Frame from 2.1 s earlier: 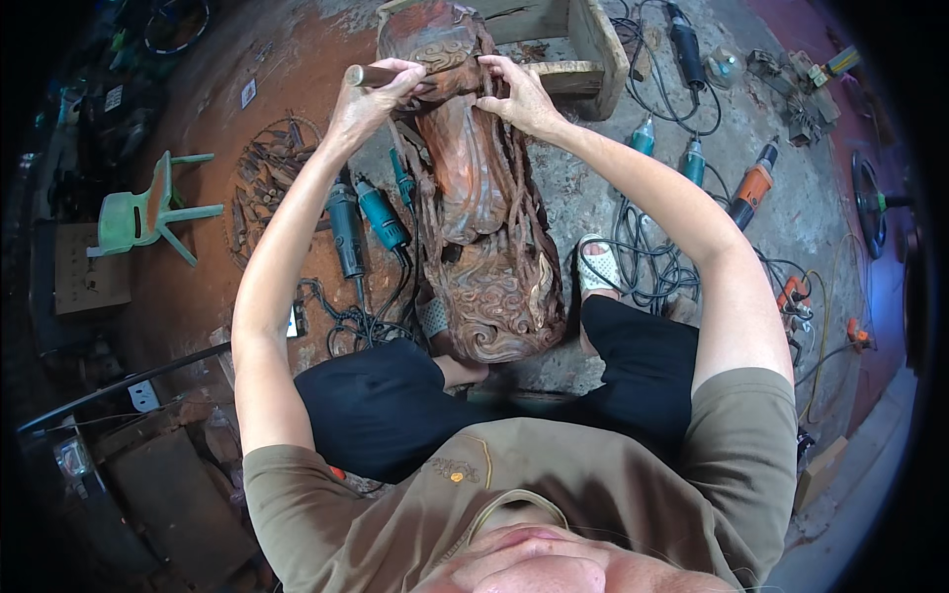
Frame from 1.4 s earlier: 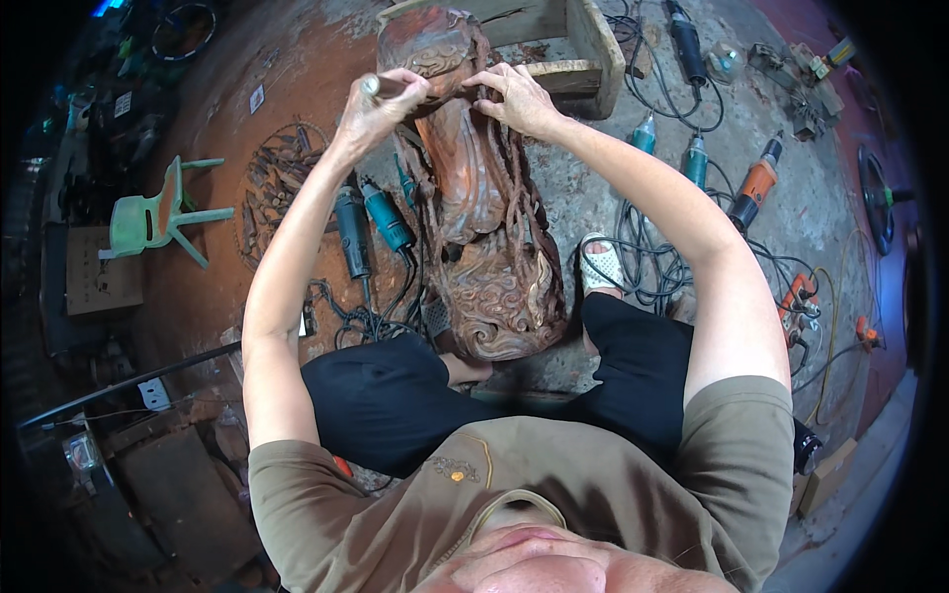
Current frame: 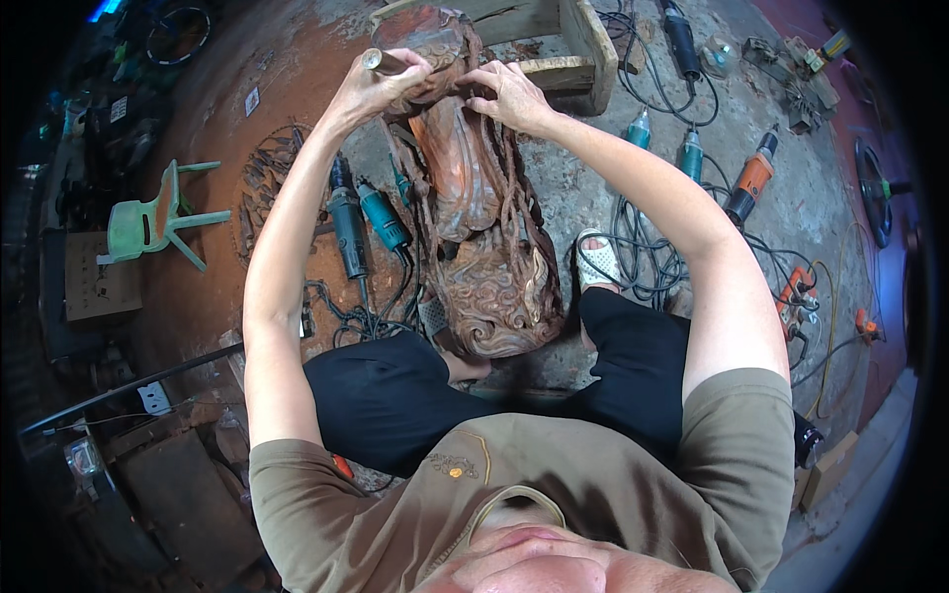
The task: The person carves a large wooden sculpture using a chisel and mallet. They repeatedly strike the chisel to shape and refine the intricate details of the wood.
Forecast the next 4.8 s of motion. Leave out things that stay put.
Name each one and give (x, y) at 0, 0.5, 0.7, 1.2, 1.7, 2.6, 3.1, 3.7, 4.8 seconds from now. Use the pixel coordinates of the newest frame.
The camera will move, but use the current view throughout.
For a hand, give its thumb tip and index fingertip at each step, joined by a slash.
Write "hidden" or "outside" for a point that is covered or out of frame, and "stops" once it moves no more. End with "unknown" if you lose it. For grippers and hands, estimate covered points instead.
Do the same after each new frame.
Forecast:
wooden-handled chisel: (390, 64) (394, 58) (400, 73) (394, 73) (387, 72) (408, 114) (417, 119) (421, 144) (424, 146)
left hand: (427, 73)/(428, 72) (437, 64)/(435, 66) (437, 76)/(436, 78) (431, 80)/(428, 83) (425, 79)/(423, 83) (444, 104)/(443, 99) (450, 111)/(448, 103) (455, 137)/(448, 134) (459, 137)/(454, 130)

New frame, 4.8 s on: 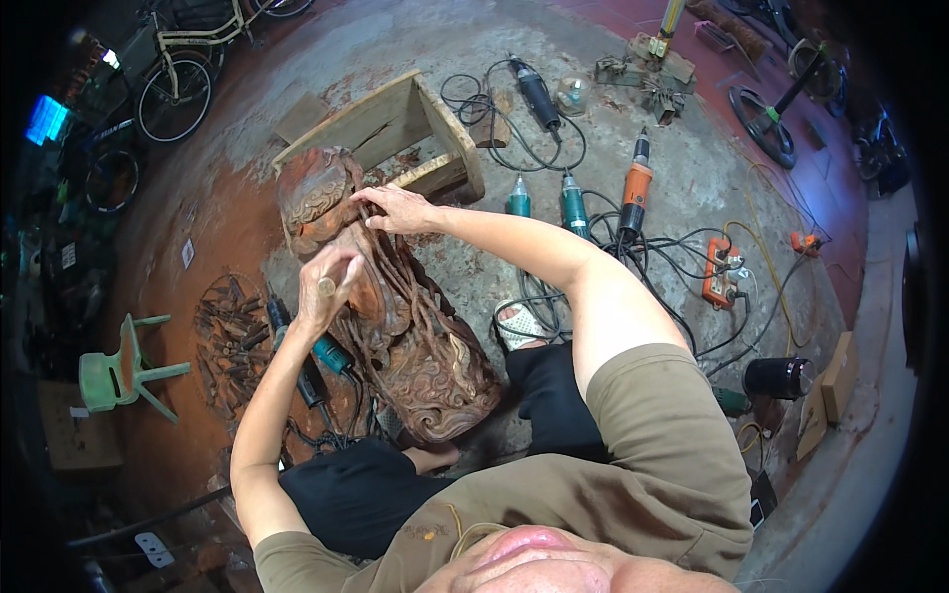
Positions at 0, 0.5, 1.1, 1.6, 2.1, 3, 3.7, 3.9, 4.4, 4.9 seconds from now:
wooden-handled chisel: (335, 276) (331, 277) (330, 281) (326, 292) (323, 298) (310, 307) (302, 314) stops
left hand: (360, 261)/(355, 256) (356, 260)/(350, 251) (354, 264)/(348, 252) (350, 272)/(344, 264) (347, 278)/(342, 264) (334, 288)/(333, 277) (317, 289)/(317, 280) stops
right hand: (369, 227)/(354, 200) (368, 225)/(353, 200) (369, 220)/(352, 195) (367, 225)/(351, 200) (365, 222)/(350, 199) (388, 286)/(369, 257) (366, 279)/(341, 255) (380, 306)/(351, 280) (393, 305)/(360, 272) unknown

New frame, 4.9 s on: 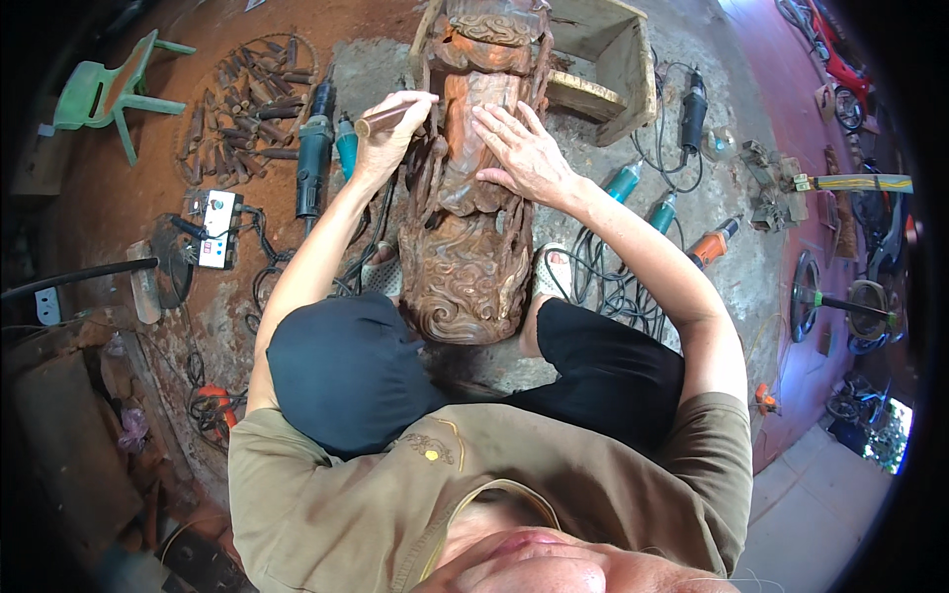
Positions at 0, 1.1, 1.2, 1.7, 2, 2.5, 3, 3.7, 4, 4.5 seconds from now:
wooden-handled chisel: (387, 119) (381, 106) (381, 103) (391, 102) (410, 127) (417, 116) (397, 107) (432, 160) (413, 133) (419, 162)
left hand: (425, 103)/(432, 101) (426, 106)/(430, 100) (427, 97)/(431, 90) (433, 97)/(438, 89) (443, 121)/(446, 114) (454, 113)/(452, 101) (443, 104)/(445, 94) (462, 153)/(462, 133) (452, 136)/(454, 123) (458, 170)/(456, 153)

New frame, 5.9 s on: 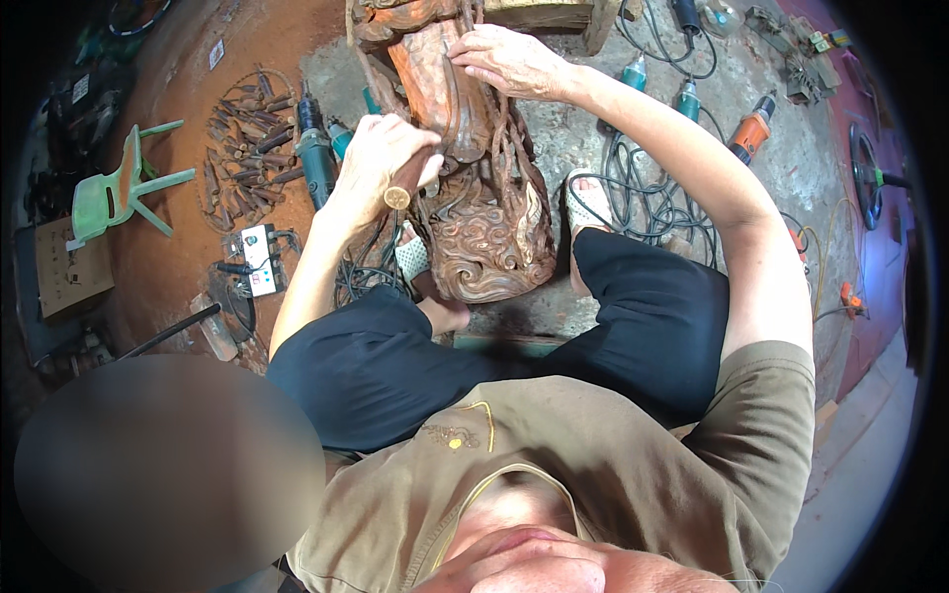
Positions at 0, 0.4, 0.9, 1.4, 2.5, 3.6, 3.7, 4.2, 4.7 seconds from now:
wooden-handled chisel: (412, 173) (425, 181) (429, 144) (418, 158) (449, 56) (460, 81) (456, 87) (464, 86) (487, 46)
left hand: (435, 161)/(435, 136) (436, 169)/(443, 145) (446, 136)/(447, 115) (440, 148)/(440, 124) (371, 541)/(394, 533) (167, 435)/(166, 420) (187, 428)/(185, 414) (244, 450)/(244, 442) (314, 255)/(324, 246)

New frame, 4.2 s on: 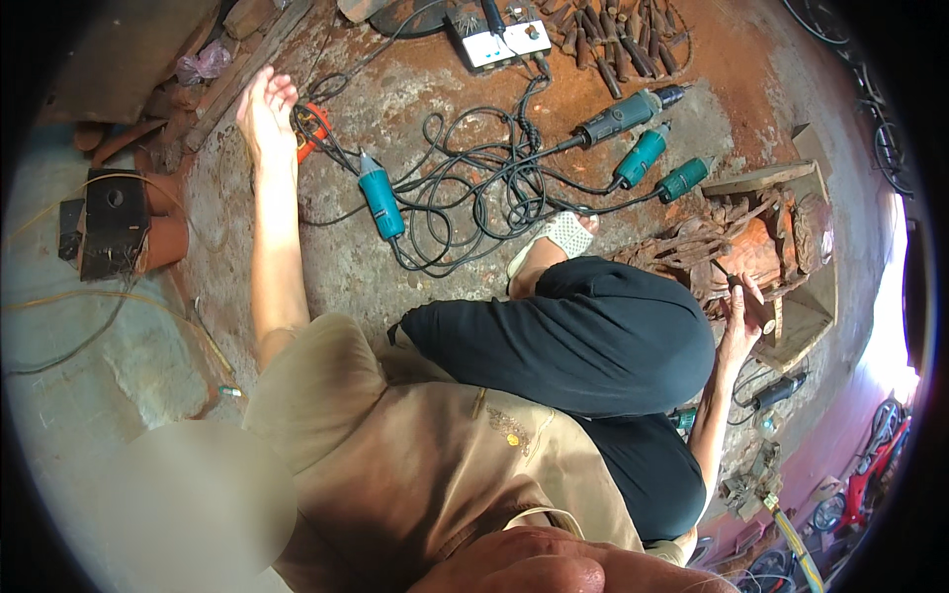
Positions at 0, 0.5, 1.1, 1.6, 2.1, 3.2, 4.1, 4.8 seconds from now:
wooden-handled chisel: (749, 301) (781, 332) (602, 523) (567, 436) hidden (816, 302) (788, 286) (799, 280)
long wooden club mallet: hidden hidden (589, 469) (557, 422) hidden (740, 182) (676, 196) (726, 158)
left hand: (266, 73)/(274, 69) (616, 167)/(620, 173) (701, 360)/(696, 353) (690, 368)/(687, 363) (645, 355)/(643, 346) (708, 240)/(718, 216) (647, 240)/(661, 215) (701, 222)/(718, 196)
right hand: (740, 288)/(745, 277) (767, 318)/(776, 307) (609, 515)/(608, 509) (565, 426)/(567, 439) (571, 442)/(571, 449) (831, 293)/(820, 273) (806, 278)/(807, 274) (799, 274)/(810, 265)

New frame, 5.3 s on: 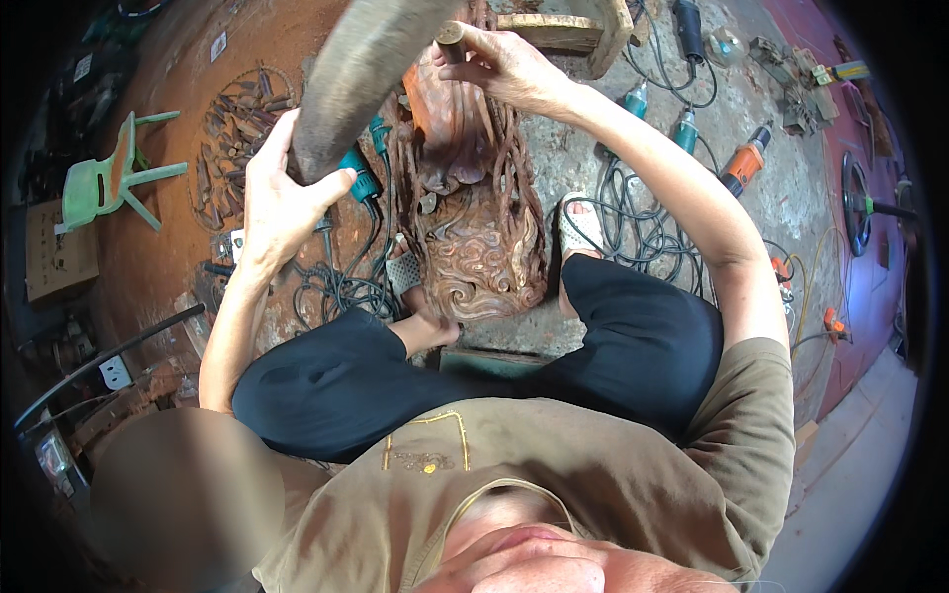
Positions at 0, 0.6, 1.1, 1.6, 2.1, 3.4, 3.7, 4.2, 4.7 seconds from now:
wooden-handled chisel: (452, 44) hidden hidden hidden hidden (514, 48) (515, 47) (509, 41) (519, 60)
long wooden club mallet: (344, 92) (382, 90) (398, 95) (393, 97) (413, 103) (361, 109) (312, 133) (352, 195) (369, 217)
left hand: (352, 173)/(329, 113) (364, 163)/(341, 88) (364, 164)/(352, 86) (361, 168)/(354, 82) (364, 175)/(366, 96) (345, 186)/(325, 101) (329, 186)/(303, 119) (372, 239)/(359, 225) (393, 256)/(375, 247)
right hand: (440, 71)/(438, 45) (460, 81)/(455, 63) (473, 80)/(460, 47) (481, 83)/(468, 63) (501, 89)/(492, 70) (492, 82)/(484, 62) (487, 78)/(484, 62) (480, 66)/(480, 46) (490, 77)/(488, 68)

